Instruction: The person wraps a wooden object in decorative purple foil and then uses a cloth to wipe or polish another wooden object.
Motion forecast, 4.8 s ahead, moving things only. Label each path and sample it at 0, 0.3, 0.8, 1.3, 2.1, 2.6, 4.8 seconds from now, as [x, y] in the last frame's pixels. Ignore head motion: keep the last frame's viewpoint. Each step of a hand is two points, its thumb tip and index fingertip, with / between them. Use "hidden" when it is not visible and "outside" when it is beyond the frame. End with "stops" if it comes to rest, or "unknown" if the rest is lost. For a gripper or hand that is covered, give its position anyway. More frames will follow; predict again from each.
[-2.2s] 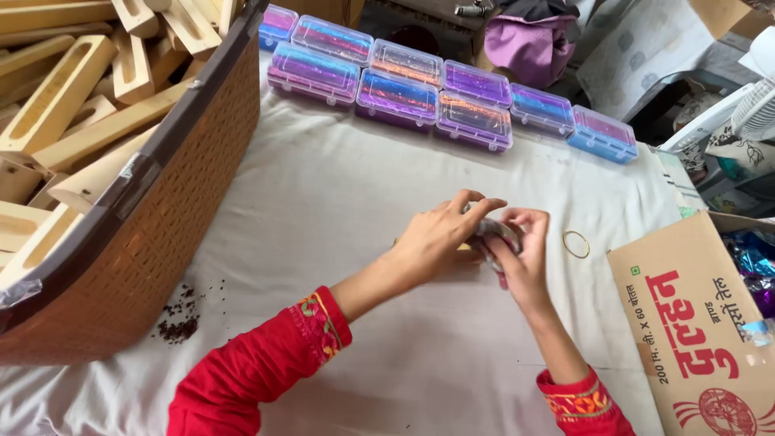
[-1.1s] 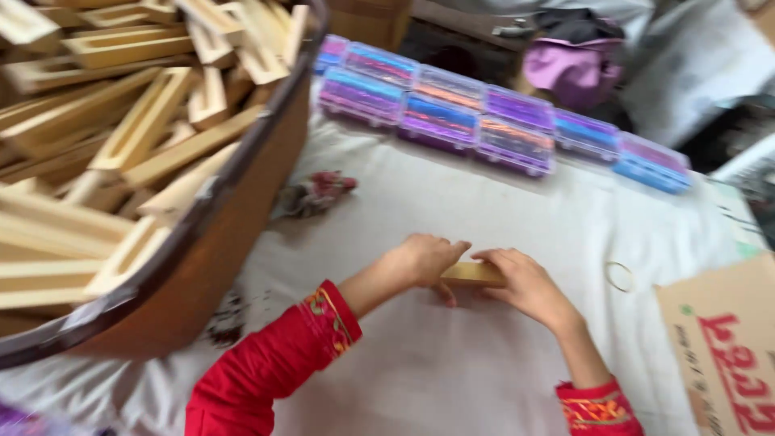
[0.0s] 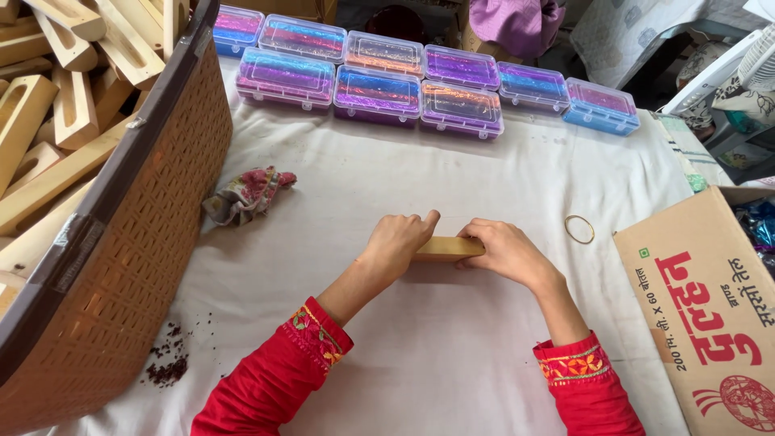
left hand: [399, 249]/[418, 226] [402, 243]/[424, 218] [408, 242]/[432, 214] [409, 242]/[434, 213] [412, 252]/[433, 212] [407, 247]/[428, 215] [417, 262]/[426, 224]
right hand: [459, 266]/[462, 243] [459, 268]/[462, 243] [457, 271]/[460, 241] [456, 270]/[459, 245] [458, 262]/[463, 237] [460, 271]/[455, 214] unknown

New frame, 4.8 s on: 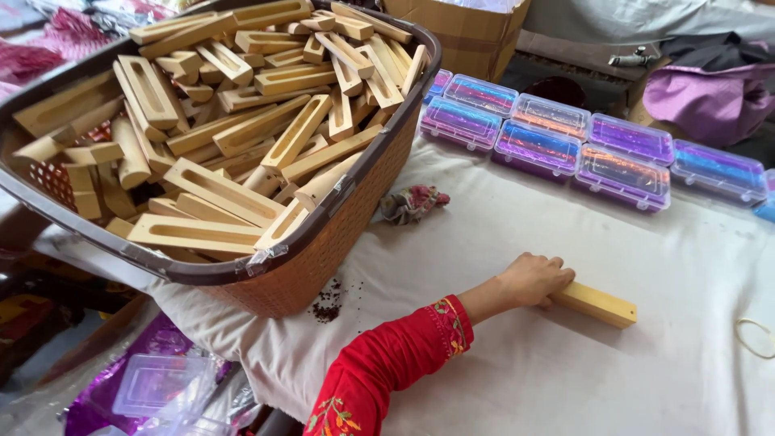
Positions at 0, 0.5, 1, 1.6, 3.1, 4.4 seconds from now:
purple foil wrapper: hidden hidden hidden [705, 265] [568, 245] [588, 267]
left hand: [549, 309]/[568, 276] [554, 309]/[569, 283] [550, 309]/[565, 282] [609, 278]/[610, 215] [549, 215]/[554, 177] [546, 224]/[549, 210]

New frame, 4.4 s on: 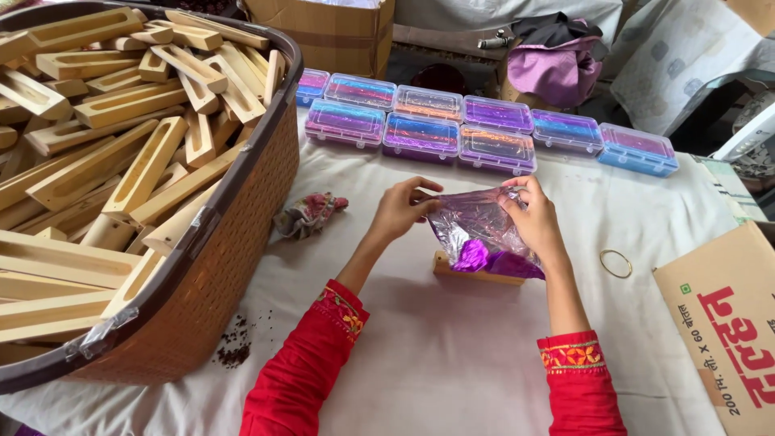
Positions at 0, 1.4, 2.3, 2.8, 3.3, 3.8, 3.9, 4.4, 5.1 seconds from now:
wooden block: [477, 274] [477, 274] [477, 274] [477, 274] [477, 274] [468, 259] [469, 256] [517, 238] [476, 266]
purple foil wrapper: [482, 234] [500, 240] [489, 258] [460, 235] [444, 231] [433, 222] [434, 219] [433, 222] [464, 237]
left hand: [439, 203]/[439, 189] [443, 233]/[446, 210] [465, 259]/[480, 252] [438, 237]/[457, 227] [433, 236]/[433, 222] [430, 239]/[423, 211] [429, 243]/[424, 210] [434, 262]/[428, 208] [446, 297]/[461, 237]
right hand: [499, 197]/[506, 185] [517, 180]/[527, 181] [493, 188]/[500, 187] [496, 187]/[504, 170] [517, 273]/[505, 234] [491, 283]/[479, 227] [492, 279]/[480, 225] [537, 265]/[531, 225] [492, 278]/[477, 258]

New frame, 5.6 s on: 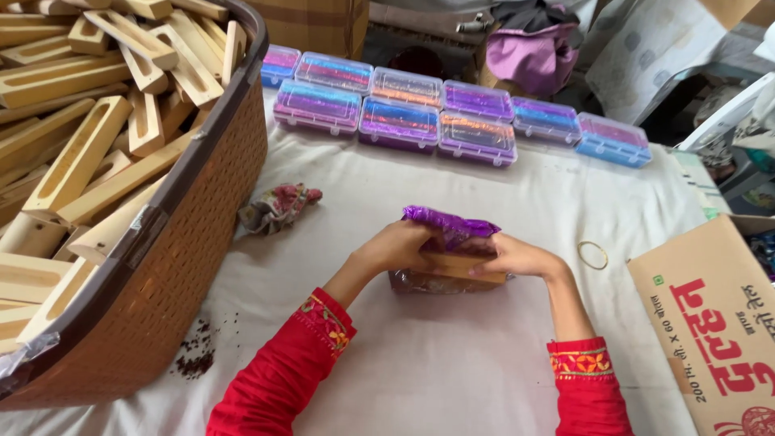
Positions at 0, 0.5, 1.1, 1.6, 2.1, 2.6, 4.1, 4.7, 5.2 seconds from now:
wooden block: [457, 268] [450, 261] [453, 259] [459, 262] [471, 254] [464, 253] hidden hidden hidden
left hand: [436, 272]/[439, 247] [433, 270]/[427, 245] [424, 271]/[424, 250] [439, 290]/[433, 249] [440, 267]/[451, 248] [436, 261]/[447, 243] [437, 260]/[430, 251] [426, 266]/[432, 245] [430, 266]/[440, 225]
right hand: [470, 276]/[450, 244] [465, 265]/[454, 242] [468, 278]/[455, 247] [469, 277]/[457, 246] [467, 273]/[452, 237] [466, 271]/[454, 239] [474, 245]/[468, 241] [462, 272]/[457, 238] [461, 268]/[456, 239]

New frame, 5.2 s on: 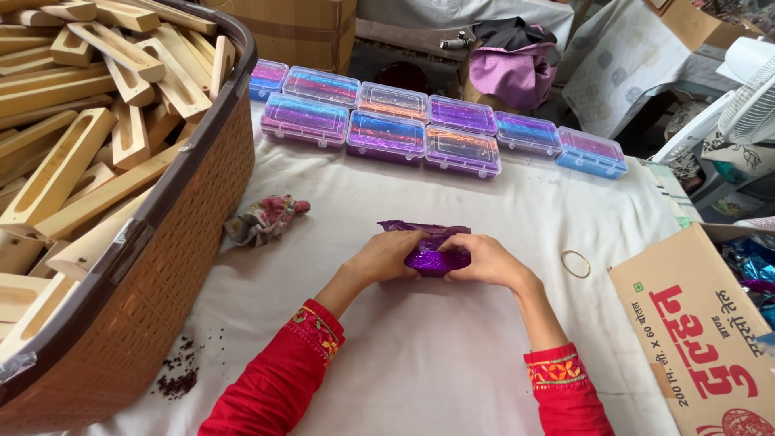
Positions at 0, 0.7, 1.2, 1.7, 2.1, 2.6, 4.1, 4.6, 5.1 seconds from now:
purple foil wrapper: [432, 253] [432, 253] [432, 253] [433, 256] [432, 258] [436, 261] [421, 257] [436, 258] [420, 234]
left hand: [416, 278]/[425, 236] [421, 278]/[418, 248] [423, 270]/[417, 251] [420, 256]/[412, 241] [420, 245]/[415, 231] [427, 261]/[420, 249] [380, 254]/[386, 242] [422, 273]/[415, 258] [404, 255]/[391, 242]
right hand: [447, 278]/[442, 250] [447, 280]/[437, 251] [449, 272]/[446, 255] [449, 262]/[444, 250] [449, 261]/[449, 249] [448, 266]/[454, 247] [448, 260]/[444, 247] [449, 255]/[443, 244] [452, 233]/[449, 216]

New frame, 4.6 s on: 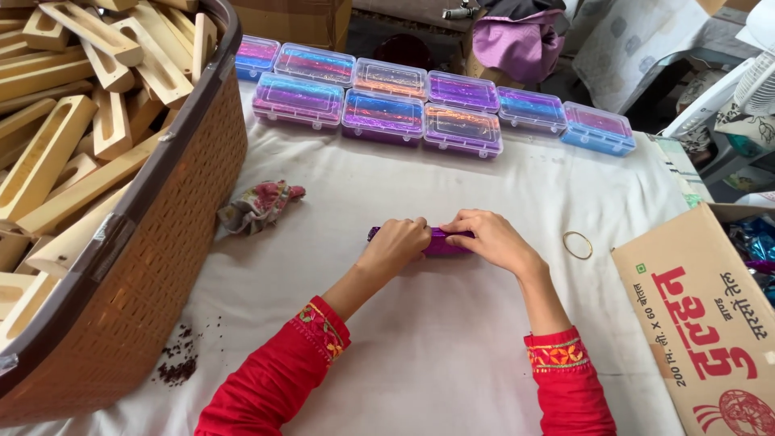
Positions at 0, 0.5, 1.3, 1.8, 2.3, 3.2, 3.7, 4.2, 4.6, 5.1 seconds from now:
purple foil wrapper: [436, 242] [420, 217] [354, 207] [345, 204] stops
pink and grey patterned cloth: [258, 207] [258, 207] [258, 207] [251, 204] [338, 148] [417, 251] [428, 247] [429, 230] [419, 232] hidden
slotted wooden holder: [39, 79] [39, 79] [39, 79] [39, 79] [39, 79] [39, 79] [39, 79] [39, 79] [39, 79] outside
left hand: [422, 257]/[415, 242] [403, 239]/[389, 225] [353, 208]/[334, 195] [333, 192]/[325, 198] [335, 155]/[338, 138] [333, 399]/[346, 373] outside [29, 98]/[5, 66] outside outside
right hand: [449, 239]/[443, 228] [451, 217]/[449, 199] [442, 229]/[441, 222] [441, 233]/[438, 227] [436, 227]/[431, 209] [435, 231]/[434, 226] [442, 233]/[439, 227] [441, 228]/[440, 222] [434, 232]/[435, 227] [443, 221]/[434, 213]

